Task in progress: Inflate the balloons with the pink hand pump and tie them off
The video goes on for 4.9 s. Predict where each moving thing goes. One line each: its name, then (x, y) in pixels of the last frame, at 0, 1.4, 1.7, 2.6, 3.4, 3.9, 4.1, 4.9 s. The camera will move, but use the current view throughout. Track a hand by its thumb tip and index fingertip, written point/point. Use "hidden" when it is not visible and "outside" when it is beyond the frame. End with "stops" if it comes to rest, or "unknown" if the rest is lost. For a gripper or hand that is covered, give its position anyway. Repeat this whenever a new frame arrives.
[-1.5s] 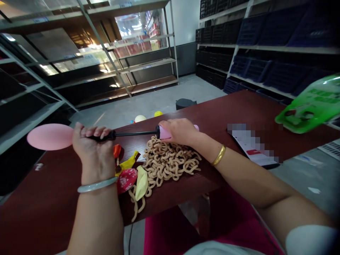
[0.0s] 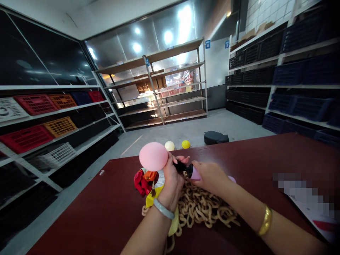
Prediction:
pink balloon: (154, 157) (127, 158) (140, 159) (133, 159) (126, 159) (148, 158) (143, 158) (144, 155)
pink and black hand pump: (197, 173) (204, 165) (202, 169) (203, 167) (205, 161) (199, 168) (199, 168) (197, 171)
left hand: (172, 151)/(175, 163) (150, 148)/(151, 158) (161, 150)/(163, 161) (153, 150)/(159, 160) (148, 149)/(151, 159) (172, 152)/(177, 164) (164, 151)/(168, 162) (168, 150)/(175, 163)
right hand: (192, 179)/(194, 169) (201, 171)/(200, 160) (200, 174)/(197, 161) (201, 170)/(198, 158) (204, 165)/(202, 153) (195, 173)/(194, 160) (196, 172)/(195, 161) (193, 175)/(192, 161)

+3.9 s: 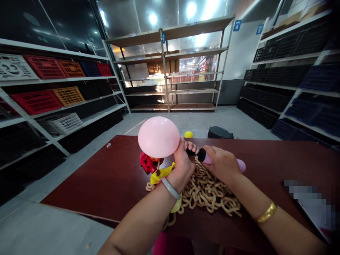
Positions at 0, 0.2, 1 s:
left hand: (185, 136)/(187, 149) (174, 134)/(177, 145) (181, 134)/(186, 148)

